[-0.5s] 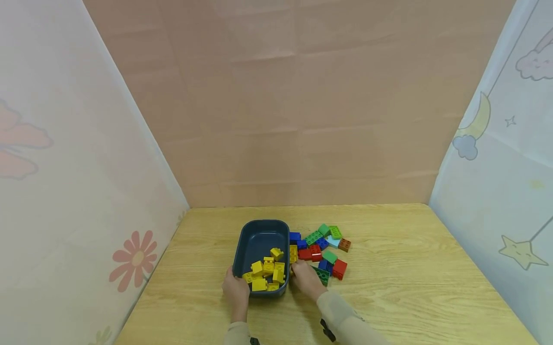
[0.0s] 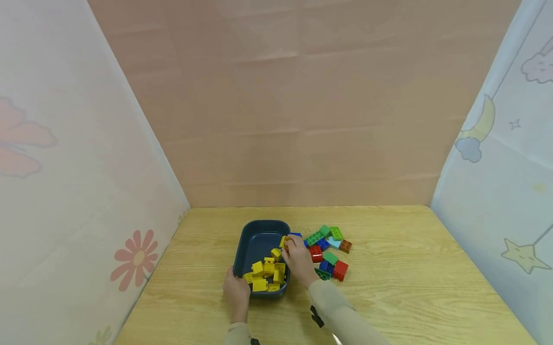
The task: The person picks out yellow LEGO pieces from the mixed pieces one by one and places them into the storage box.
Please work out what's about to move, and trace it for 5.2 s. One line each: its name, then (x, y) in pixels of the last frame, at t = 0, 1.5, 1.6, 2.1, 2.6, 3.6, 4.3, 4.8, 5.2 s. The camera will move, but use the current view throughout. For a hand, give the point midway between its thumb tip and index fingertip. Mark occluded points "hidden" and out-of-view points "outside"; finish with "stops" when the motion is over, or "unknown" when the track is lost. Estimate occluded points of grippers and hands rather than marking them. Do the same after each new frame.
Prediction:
small yellow LEGO brick: (283, 241) (263, 257) stops
long yellow LEGO brick: (295, 255) (295, 255) (295, 255) (295, 255) (294, 254) (294, 251) (296, 250) (297, 249) (292, 238)
right hand: (287, 251) (271, 262) (271, 263) (269, 263) (291, 247) (296, 267) (300, 268) (302, 259) (298, 247)

